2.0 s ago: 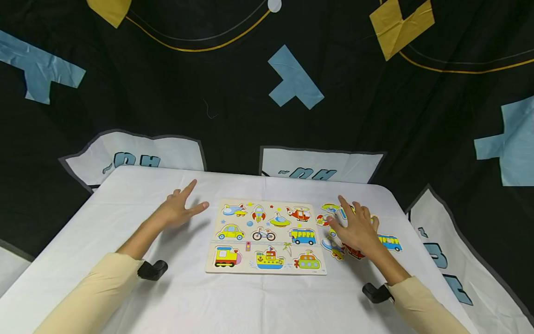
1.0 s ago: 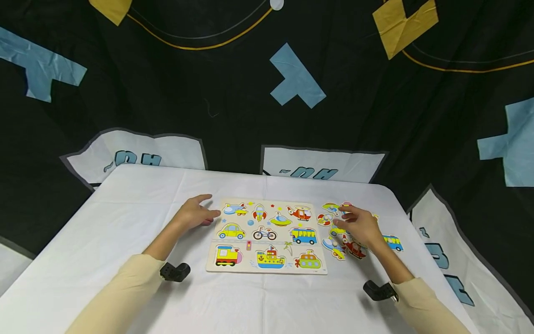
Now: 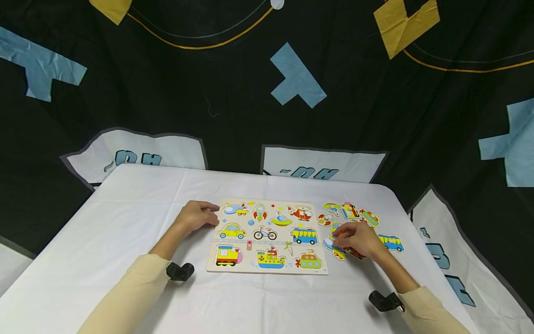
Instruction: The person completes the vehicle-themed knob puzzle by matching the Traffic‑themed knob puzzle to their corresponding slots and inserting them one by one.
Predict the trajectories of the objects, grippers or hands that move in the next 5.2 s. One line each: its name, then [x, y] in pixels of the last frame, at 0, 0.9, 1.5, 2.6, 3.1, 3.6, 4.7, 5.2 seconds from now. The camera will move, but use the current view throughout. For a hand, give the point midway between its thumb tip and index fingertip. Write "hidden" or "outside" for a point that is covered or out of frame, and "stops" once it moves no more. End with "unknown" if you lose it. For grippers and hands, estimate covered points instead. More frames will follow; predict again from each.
blue and yellow airplane puzzle piece: [334, 249] [334, 249] [334, 248] [305, 220] [281, 210] [263, 204] [236, 211] [235, 210]
right hand: [327, 237] [326, 244] [327, 243] [298, 216] [274, 205] [256, 200] [232, 206] [228, 205]

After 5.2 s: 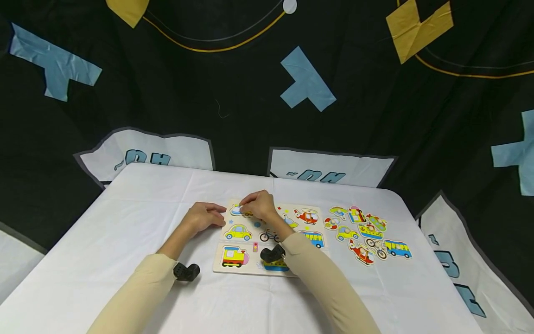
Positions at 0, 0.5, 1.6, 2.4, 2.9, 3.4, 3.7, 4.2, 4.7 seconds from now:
right hand: [235, 206] [233, 207] [248, 203] [291, 201] [312, 205] [322, 211] [325, 213] [325, 219] [325, 219]

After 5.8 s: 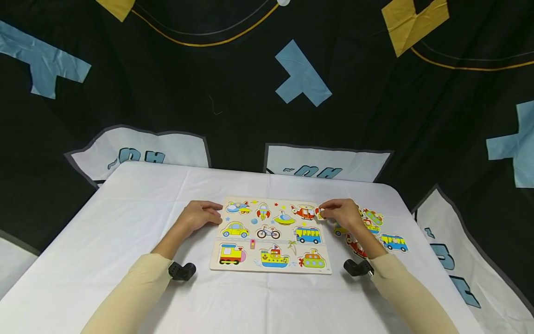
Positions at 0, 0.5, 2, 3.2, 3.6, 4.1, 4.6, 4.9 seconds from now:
red-finned rocket puzzle piece: [321, 213] [309, 210] [265, 213] stops
right hand: [314, 208] [302, 205] [259, 208] [255, 210] [255, 210] [255, 210] [265, 204] [276, 202]

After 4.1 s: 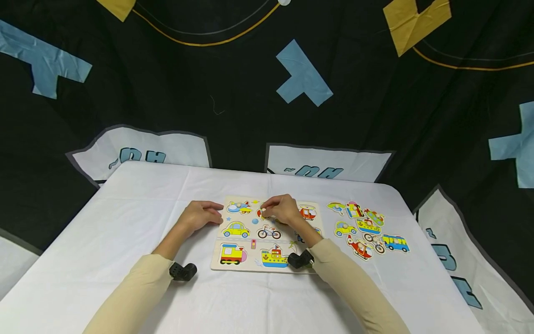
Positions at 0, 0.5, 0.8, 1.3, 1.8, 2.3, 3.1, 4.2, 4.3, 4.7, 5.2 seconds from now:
yellow flying saucer puzzle piece: [336, 208] [336, 208] [336, 208] [336, 208] [336, 208] [336, 208] [337, 208] [337, 208] [337, 208] [334, 208] [321, 212]
right hand: [256, 210] [266, 204] [276, 202] [299, 198] [321, 195] [332, 200] [330, 204] [330, 204] [331, 204] [327, 204] [316, 208]

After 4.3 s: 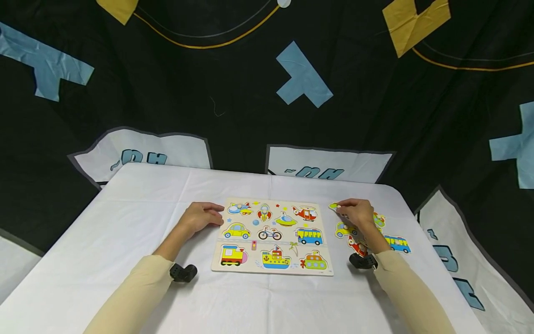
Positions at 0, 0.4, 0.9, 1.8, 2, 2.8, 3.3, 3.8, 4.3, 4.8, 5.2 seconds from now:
yellow flying saucer puzzle piece: [338, 209] [334, 209] [322, 212] [299, 216] [299, 217] [298, 217] [299, 219] [299, 219] [299, 220] [294, 221] [289, 221]
right hand: [331, 205] [327, 205] [316, 209] [293, 218] [293, 219] [292, 219] [292, 219] [292, 220] [292, 220] [289, 217] [284, 217]

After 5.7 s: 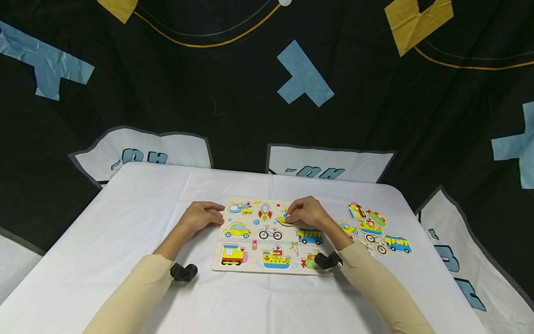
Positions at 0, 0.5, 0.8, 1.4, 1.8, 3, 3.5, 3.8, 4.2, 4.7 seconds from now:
right hand: [281, 217] [279, 218] [279, 218] [280, 216] [292, 209] [335, 216] [345, 231] [350, 237] [352, 243] [352, 245]

